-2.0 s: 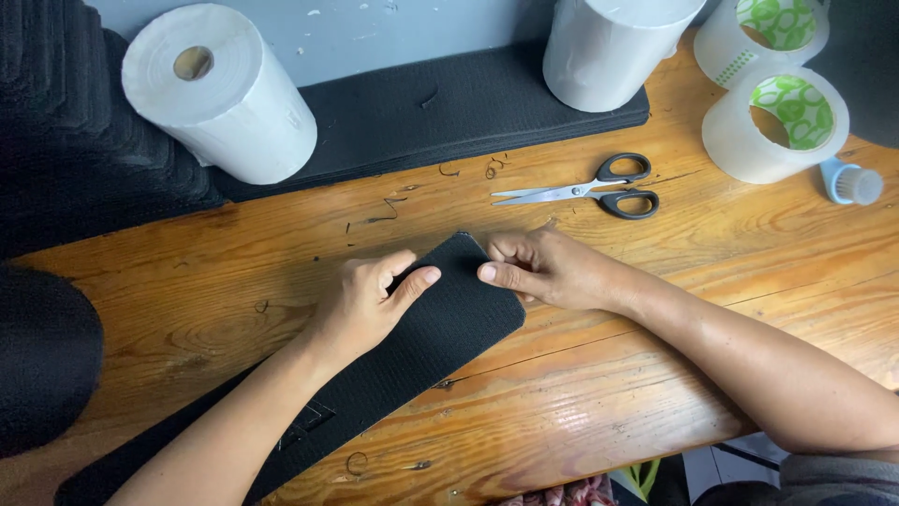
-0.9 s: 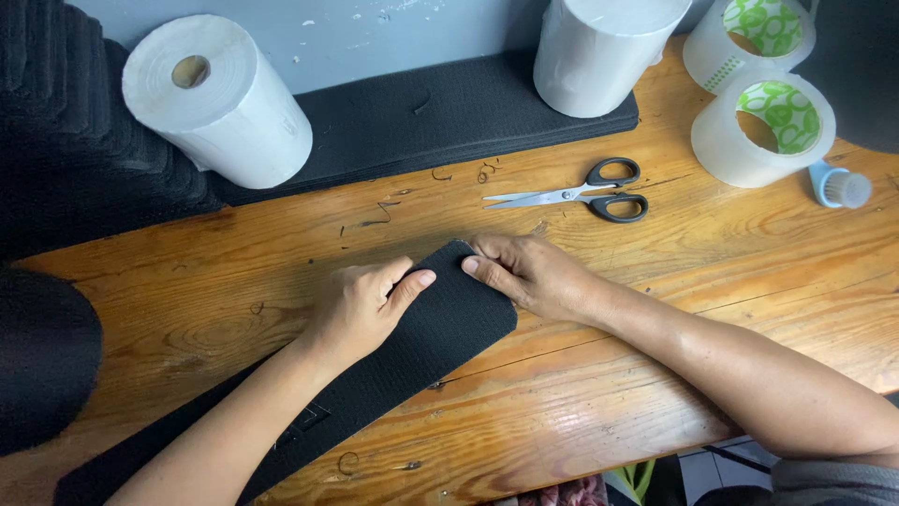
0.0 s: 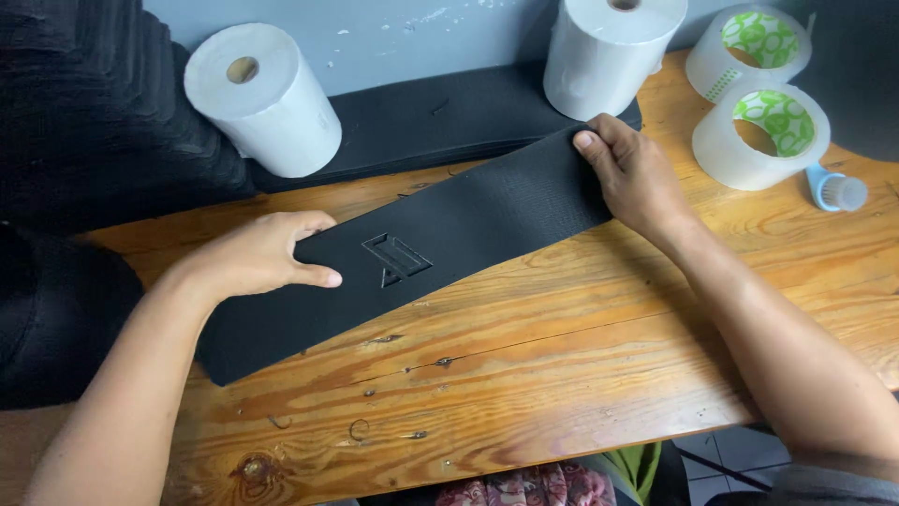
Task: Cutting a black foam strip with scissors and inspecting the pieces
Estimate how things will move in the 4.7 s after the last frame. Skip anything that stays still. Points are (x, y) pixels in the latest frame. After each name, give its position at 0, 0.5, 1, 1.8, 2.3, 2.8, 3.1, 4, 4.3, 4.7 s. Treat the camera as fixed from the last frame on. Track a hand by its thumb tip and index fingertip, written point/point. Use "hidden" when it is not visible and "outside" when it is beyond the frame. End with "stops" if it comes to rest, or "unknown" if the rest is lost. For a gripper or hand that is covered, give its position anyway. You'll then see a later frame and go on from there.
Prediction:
black strip with cut-out logo: (400, 259) (475, 228) (473, 203) (470, 206) (467, 201) (469, 199) (469, 197) (472, 200) (471, 200) (459, 196)
left hand: (338, 281)/(340, 238) (293, 258)/(285, 227) (253, 236)/(245, 243) (233, 222)/(233, 222) (235, 220)/(226, 230) (237, 220)/(231, 227) (237, 218)/(237, 226) (239, 220)/(237, 224) (236, 220)/(234, 227) (215, 214)/(212, 215)
right hand: (584, 137)/(584, 146) (709, 131)/(701, 150) (721, 122)/(720, 140) (702, 144)/(712, 141) (699, 145)/(702, 141) (702, 144)/(702, 141) (705, 140)/(706, 148) (709, 144)/(722, 144) (710, 145)/(723, 145) (703, 150)/(720, 154)

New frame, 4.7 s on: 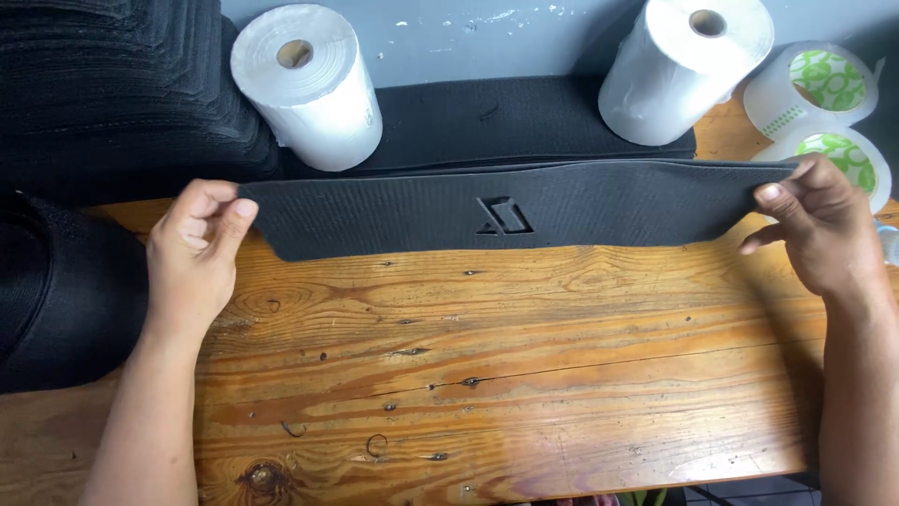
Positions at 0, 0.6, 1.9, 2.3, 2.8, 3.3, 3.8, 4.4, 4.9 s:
black strip with cut-out logo: (506, 211) (466, 213) (481, 218) (477, 212) (485, 206) (488, 204) (484, 205) (473, 207) (474, 211)
left hand: (248, 205)/(243, 205) (223, 192)/(219, 188) (232, 189)/(235, 192) (228, 189)/(228, 190) (231, 191)/(228, 197) (233, 191)/(227, 197) (230, 189)/(221, 196) (222, 187)/(215, 187) (223, 187)/(219, 194)
right hand: (761, 189)/(779, 195) (710, 204)/(727, 196) (761, 185)/(749, 186) (741, 191)/(744, 188) (752, 182)/(754, 191) (754, 179)/(753, 190) (745, 184)/(746, 191) (737, 189)/(739, 200) (740, 189)/(737, 200)

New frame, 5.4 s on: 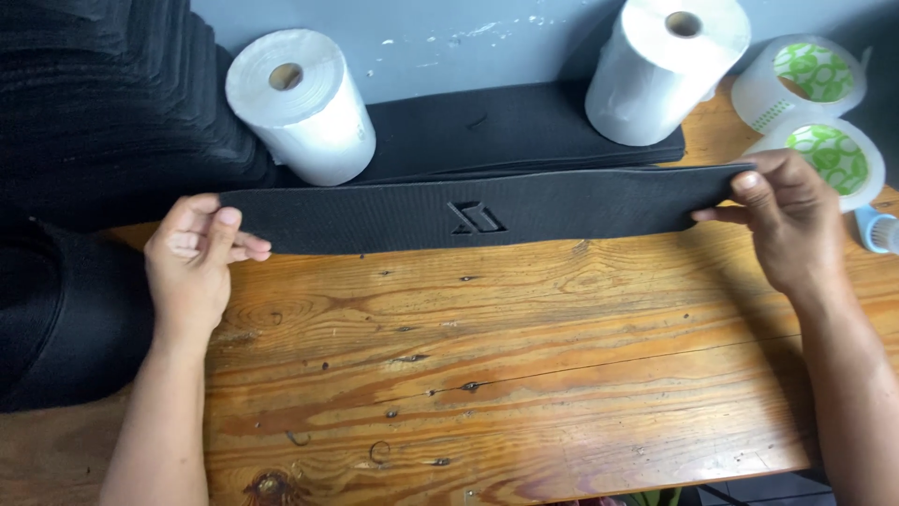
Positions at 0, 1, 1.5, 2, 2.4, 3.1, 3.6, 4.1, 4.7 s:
black strip with cut-out logo: (478, 214) (510, 217) (518, 220) (513, 221) (459, 243) (437, 248) (427, 243) stops
left hand: (230, 209)/(228, 209) (259, 229)/(262, 236) (265, 235)/(267, 244) (271, 234)/(270, 238) (238, 219)/(235, 215) (222, 215)/(225, 216) (214, 214)/(216, 214) stops
right hand: (745, 176)/(739, 178) (769, 157)/(767, 162) (771, 155)/(771, 163) (769, 161)/(770, 167) (698, 208)/(701, 222) (665, 221)/(676, 236) (654, 240)/(665, 233) (655, 240)/(658, 212) (661, 240)/(667, 208)

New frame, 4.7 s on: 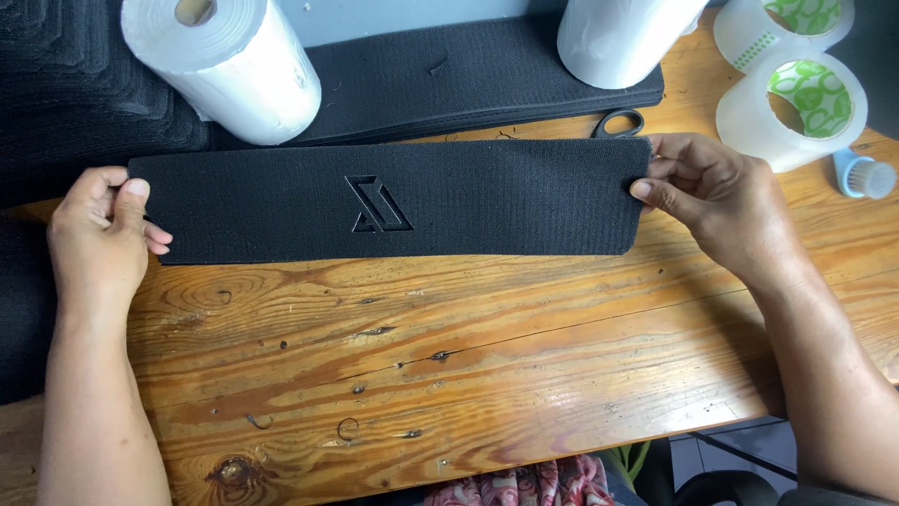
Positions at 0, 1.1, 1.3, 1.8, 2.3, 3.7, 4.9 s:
black strip with cut-out logo: (384, 201) (393, 202) (394, 199) (488, 192) (483, 195) (475, 186) (475, 186)
left hand: (136, 181)/(137, 183) (149, 187)/(151, 190) (144, 182)/(142, 182) (231, 214)/(236, 220) (228, 217)/(221, 232) (242, 256)/(217, 190) (238, 251)/(254, 210)
right hand: (638, 190)/(645, 156) (645, 184)/(665, 155) (649, 179)/(671, 151) (724, 139)/(747, 113) (708, 138)/(726, 108) (702, 132)/(716, 100) (703, 131)/(717, 101)

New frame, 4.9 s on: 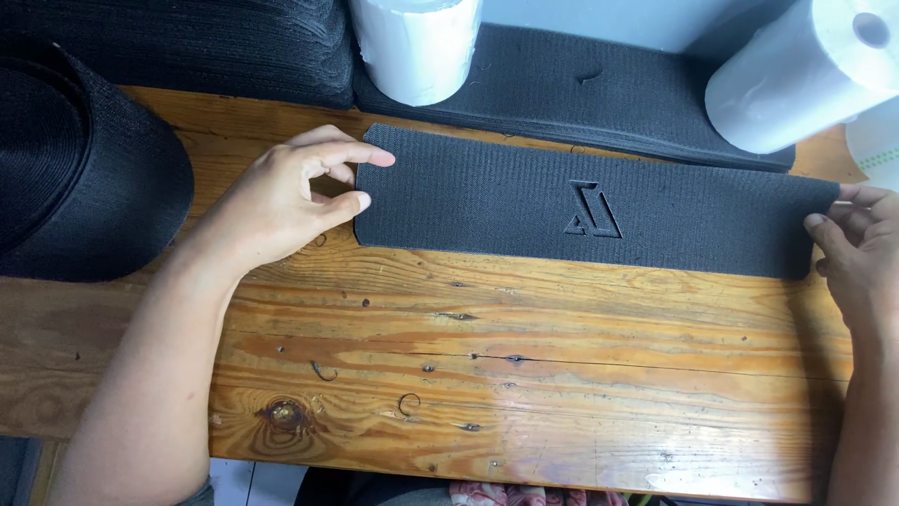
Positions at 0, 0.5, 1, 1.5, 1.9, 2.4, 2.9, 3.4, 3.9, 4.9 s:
black strip with cut-out logo: (591, 207) (592, 205) (594, 206) (591, 194) (596, 197) (596, 197) (557, 184) (539, 176) stops
left hand: (364, 203)/(393, 168) (365, 203)/(389, 168) (366, 205)/(387, 170) (357, 175)/(367, 154) (364, 183)/(348, 174) (363, 183)/(343, 178) (325, 141)/(312, 138) (297, 129)/(278, 135) (282, 122)/(265, 138) (288, 128)/(272, 142)
right hand: (814, 218)/(837, 193) (815, 220)/(839, 195) (816, 219)/(839, 193) (816, 221)/(847, 204) (813, 219)/(843, 205) (812, 218)/(842, 203) (801, 229)/(837, 213) (801, 223)/(843, 213) (802, 223)/(836, 206) (804, 221)/(827, 219)

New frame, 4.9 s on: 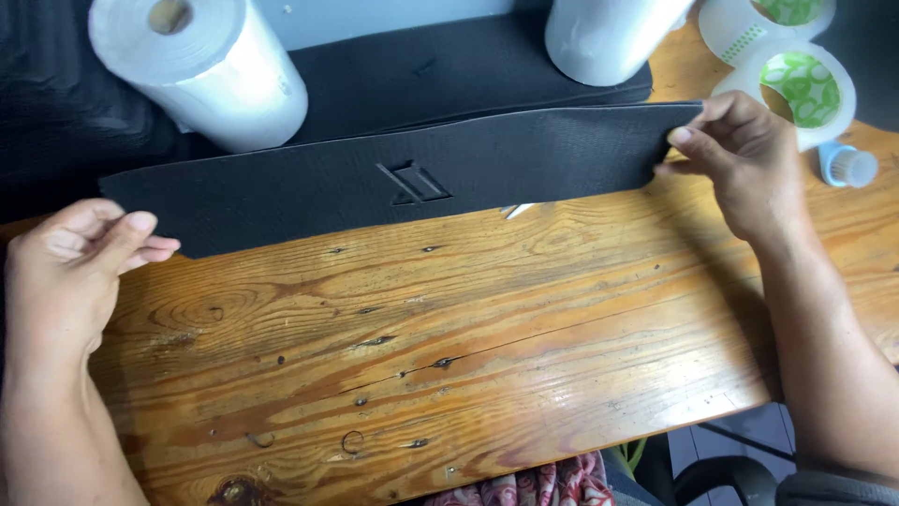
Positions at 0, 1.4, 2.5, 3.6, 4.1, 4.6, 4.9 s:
black strip with cut-out logo: (410, 179) (434, 197) (422, 294) stops
plain black strip: hidden hidden (538, 150) (500, 141) (500, 142) (478, 156) (433, 233)
left hand: (148, 213)/(136, 232) (182, 239)/(181, 234) (232, 270)/(220, 217) (187, 248)/(170, 166) (218, 252)/(143, 177) (180, 237)/(175, 178) (145, 229)/(72, 142)
right hand: (676, 134)/(694, 126) (691, 135)/(708, 129) (820, 78)/(816, 67) (814, 77)/(789, 89) (794, 77)/(764, 76) (792, 91)/(783, 62) (701, 163)/(688, 110)

